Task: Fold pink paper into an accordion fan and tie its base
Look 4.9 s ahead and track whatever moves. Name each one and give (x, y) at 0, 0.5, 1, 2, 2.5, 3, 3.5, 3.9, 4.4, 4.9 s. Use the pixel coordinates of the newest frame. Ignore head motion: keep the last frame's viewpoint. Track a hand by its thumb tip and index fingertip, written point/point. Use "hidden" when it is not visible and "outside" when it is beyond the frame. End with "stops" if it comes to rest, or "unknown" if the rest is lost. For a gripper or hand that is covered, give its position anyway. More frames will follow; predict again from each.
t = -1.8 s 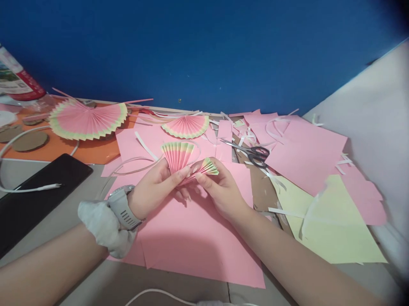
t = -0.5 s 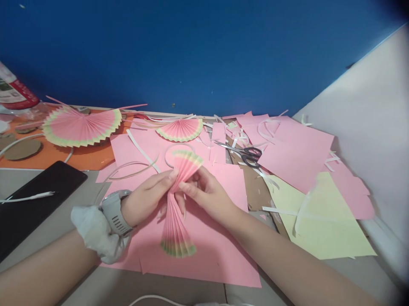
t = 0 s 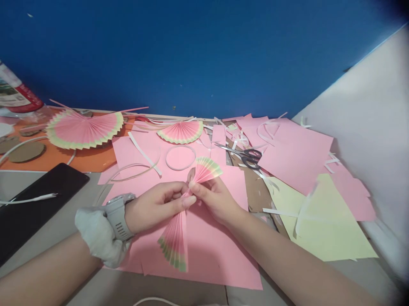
pink pleated paper fan with yellow-green edges: (187, 198) (188, 208) (185, 205) (196, 225) (176, 174) (170, 170) (171, 171) (173, 171) stops
curled thin white strip: (180, 158) (180, 158) (180, 158) (177, 170) (207, 148) (198, 159) (195, 157) (197, 156) (199, 158) (196, 165)
left hand: (195, 197)/(191, 207) (198, 205)/(195, 227) (194, 195)/(194, 215) (206, 218)/(213, 239) (176, 169)/(184, 175) (168, 164)/(179, 164) (172, 164)/(178, 168) (174, 165)/(180, 169) (178, 166)/(187, 170) (177, 166)/(185, 170)
right hand: (188, 185)/(191, 185) (194, 175)/(199, 184) (186, 182)/(190, 189) (179, 189)/(180, 193) (225, 159)/(218, 171) (222, 157)/(214, 166) (208, 169)/(211, 157) (194, 177)/(200, 165) (191, 181)/(192, 171) (193, 175)/(199, 166)

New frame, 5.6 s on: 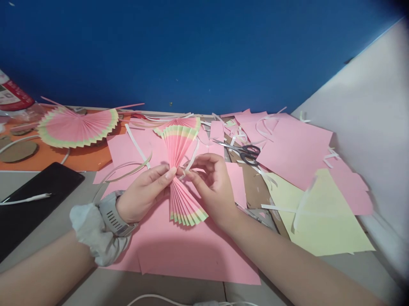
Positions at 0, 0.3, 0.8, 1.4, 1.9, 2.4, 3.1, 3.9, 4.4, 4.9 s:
pink pleated paper fan with yellow-green edges: (175, 173) (177, 175) (179, 177) (179, 175) (177, 174) (165, 166) (174, 175) (168, 169) (174, 176) (176, 178)
curled thin white strip: (191, 161) (189, 163) (192, 167) (193, 165) (192, 163) (182, 157) (187, 158) (211, 154) (198, 148) (197, 148)
left hand: (179, 169)/(187, 171) (179, 171)/(188, 174) (182, 174)/(190, 178) (182, 172)/(176, 185) (181, 170)/(181, 180) (167, 157)/(174, 158) (176, 166)/(190, 166) (172, 160)/(181, 167) (180, 166)/(188, 178) (179, 167)/(193, 177)
right hand: (189, 172)/(198, 161) (191, 171)/(196, 155) (189, 172)/(194, 165) (189, 168)/(199, 169) (190, 169)/(197, 169) (190, 179)/(194, 180) (183, 180)/(179, 172) (204, 179)/(200, 177) (221, 181)/(213, 195) (211, 183)/(206, 192)

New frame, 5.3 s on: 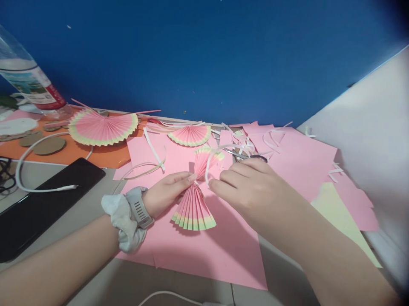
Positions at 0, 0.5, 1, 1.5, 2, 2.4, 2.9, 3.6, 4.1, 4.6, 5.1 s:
curled thin white strip: (216, 155) (239, 143) (231, 143) (237, 140) (234, 143) (231, 148) (228, 153) (219, 160) stops
left hand: (198, 175)/(203, 185) (204, 180)/(203, 185) (203, 180)/(202, 191) (189, 165)/(193, 169) (190, 166)/(194, 171) (192, 167)/(197, 171) (191, 167)/(195, 172) (192, 168)/(197, 168) (194, 169)/(199, 168) (189, 165)/(198, 164) (194, 170)/(201, 166)
right hand: (229, 183)/(222, 194) (247, 173)/(235, 177) (244, 149)/(241, 157) (250, 148)/(246, 155) (247, 151)/(246, 157) (245, 157)/(242, 160) (240, 160)/(241, 170) (231, 165)/(232, 177) (231, 164)/(231, 175) (231, 164)/(232, 176) (234, 164)/(234, 174)

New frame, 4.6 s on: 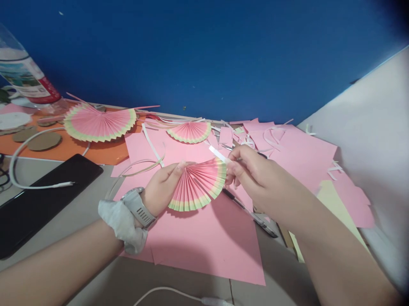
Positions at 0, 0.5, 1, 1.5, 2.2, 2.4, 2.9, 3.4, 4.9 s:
pink pleated paper fan with yellow-green edges: (193, 178) (193, 176) (186, 169) (187, 172) (190, 174) (189, 173) (191, 176) (188, 173) (191, 190)
curled thin white strip: (219, 156) (221, 154) (242, 136) (204, 158) (206, 156) (207, 156) (214, 160) (239, 161) (203, 184)
left hand: (189, 162)/(198, 161) (194, 167)/(201, 163) (188, 168)/(187, 175) (189, 170)/(193, 177) (189, 173)/(198, 175) (188, 172)/(197, 175) (195, 175)/(198, 183) (192, 170)/(198, 180) (199, 188)/(205, 195)
right hand: (232, 161)/(233, 173) (234, 161)/(235, 171) (255, 152)/(251, 153) (222, 179)/(210, 185) (225, 176)/(214, 182) (227, 178)/(217, 185) (233, 167)/(222, 168) (238, 192)/(226, 199) (219, 180)/(227, 192)

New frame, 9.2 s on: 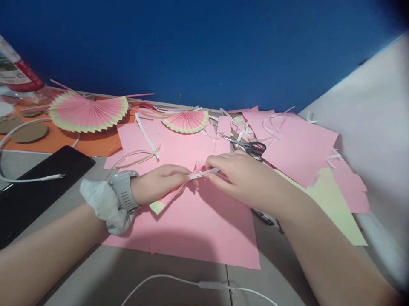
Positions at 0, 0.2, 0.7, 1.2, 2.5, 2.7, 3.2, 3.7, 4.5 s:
left hand: (192, 176)/(200, 191) (191, 177)/(199, 192) (192, 177)/(199, 191) (192, 175)/(196, 192) (196, 176)/(201, 191) (192, 175)/(202, 190) (188, 173)/(190, 191) (191, 171)/(182, 191) (192, 170)/(181, 190)
right hand: (209, 172)/(220, 180) (209, 173)/(218, 180) (208, 172)/(217, 181) (204, 174)/(209, 178) (204, 174)/(201, 180) (204, 174)/(202, 181) (201, 175)/(202, 179) stops

